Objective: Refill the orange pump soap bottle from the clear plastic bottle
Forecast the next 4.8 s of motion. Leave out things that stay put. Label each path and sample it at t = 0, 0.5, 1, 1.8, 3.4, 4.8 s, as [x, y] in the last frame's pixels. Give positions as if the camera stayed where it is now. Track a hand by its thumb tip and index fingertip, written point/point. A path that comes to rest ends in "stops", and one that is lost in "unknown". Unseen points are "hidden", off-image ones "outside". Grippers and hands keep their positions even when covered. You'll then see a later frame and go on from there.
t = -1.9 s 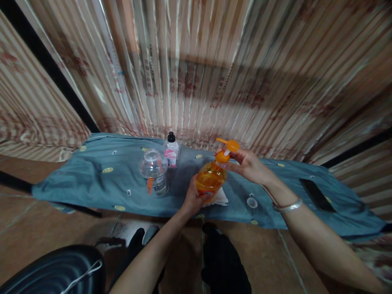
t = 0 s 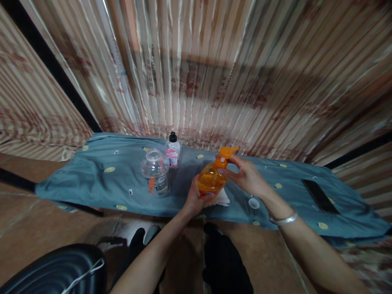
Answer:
right hand: [216, 167]/[216, 162] [213, 168]/[218, 158] [220, 168]/[212, 162] [218, 170]/[213, 161] [212, 170]/[215, 155] [218, 180]/[221, 183]

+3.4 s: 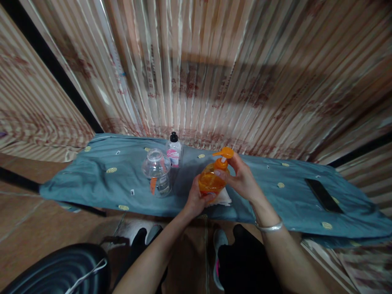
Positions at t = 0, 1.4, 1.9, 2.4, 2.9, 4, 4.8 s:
orange soap bottle: [212, 178] [213, 177] [210, 176] [212, 179] [217, 178] hidden [204, 182]
orange pump head: [226, 154] [224, 155] [222, 153] [226, 153] [230, 152] hidden [190, 161]
white tissue: [223, 198] [221, 197] [229, 174] [222, 168] [225, 173] [228, 171] [223, 190]
left hand: [216, 194]/[205, 176] [216, 195]/[206, 176] [216, 194]/[206, 176] [218, 202]/[202, 176] [223, 211]/[210, 184] unknown
right hand: [213, 170]/[216, 155] [220, 179]/[223, 183] [235, 173]/[227, 172] [213, 168]/[216, 164] [214, 177]/[226, 162] [230, 168]/[218, 165] [215, 178]/[209, 181]

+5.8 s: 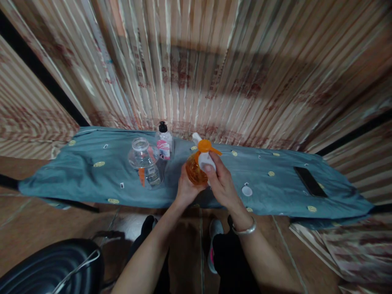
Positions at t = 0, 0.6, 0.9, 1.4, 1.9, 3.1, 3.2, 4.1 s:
orange soap bottle: [196, 169] [201, 165] [207, 166] [204, 166] [180, 164] [236, 157] [239, 156] [245, 150]
orange pump head: [205, 146] [210, 136] [223, 139] [207, 142] [174, 134] [246, 136] [247, 135] [268, 123]
white tissue: [205, 159] [202, 142] [221, 154] [226, 181] [205, 176] [203, 174] [203, 174] [210, 177]
left hand: [209, 183]/[194, 164] [211, 181]/[197, 161] [212, 181]/[201, 163] [210, 181]/[195, 166] [189, 176]/[174, 166] [233, 170]/[225, 156] [235, 168]/[229, 157] [213, 174]/[210, 167]
right hand: [208, 165]/[202, 153] [203, 143]/[207, 150] [213, 158]/[216, 149] [225, 170]/[220, 171] [210, 173]/[213, 165] [230, 168]/[237, 158] [233, 167]/[239, 156] [241, 162]/[243, 151]

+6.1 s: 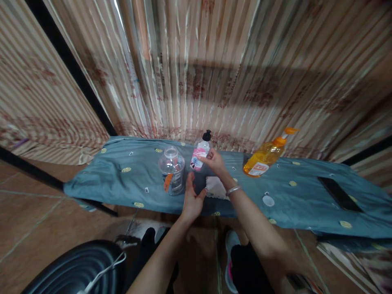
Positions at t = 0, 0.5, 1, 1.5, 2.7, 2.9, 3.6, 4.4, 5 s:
small clear bottle with pink label: [200, 155] [225, 178] [221, 177] stops
black bottle cap: [207, 136] [230, 159] [230, 160] stops
left hand: [205, 189]/[193, 171] [224, 194]/[213, 172] unknown
right hand: [195, 157]/[202, 153] [221, 179]/[227, 176] [223, 168]/[230, 156] [220, 164]/[220, 163] [227, 169]/[226, 159] [225, 167]/[226, 160] [231, 166]/[227, 157] [221, 168]/[227, 159] [222, 166]/[227, 161]

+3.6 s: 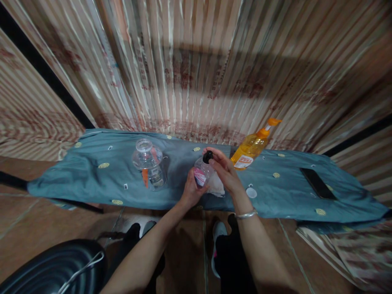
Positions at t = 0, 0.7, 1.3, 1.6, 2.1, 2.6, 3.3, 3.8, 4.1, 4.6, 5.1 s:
small clear bottle with pink label: [202, 171] [201, 171] [203, 170] [204, 170] [204, 169] [204, 169] [209, 171] [210, 173] [207, 175] stops
black bottle cap: [208, 157] [208, 157] [208, 156] [218, 150] [235, 174] [235, 181] stops
large clear bottle with orange and black label: [149, 163] [149, 163] [149, 163] [149, 163] [149, 163] [149, 163] [149, 163] [149, 163] [149, 163] [159, 154] [168, 147]
right hand: [209, 161]/[208, 151] [199, 163]/[208, 153] [201, 161]/[208, 155] [216, 154]/[215, 146] [233, 177]/[232, 174] [233, 178]/[233, 169] [204, 179]/[210, 174] [208, 179]/[225, 158] [199, 186]/[219, 157] unknown

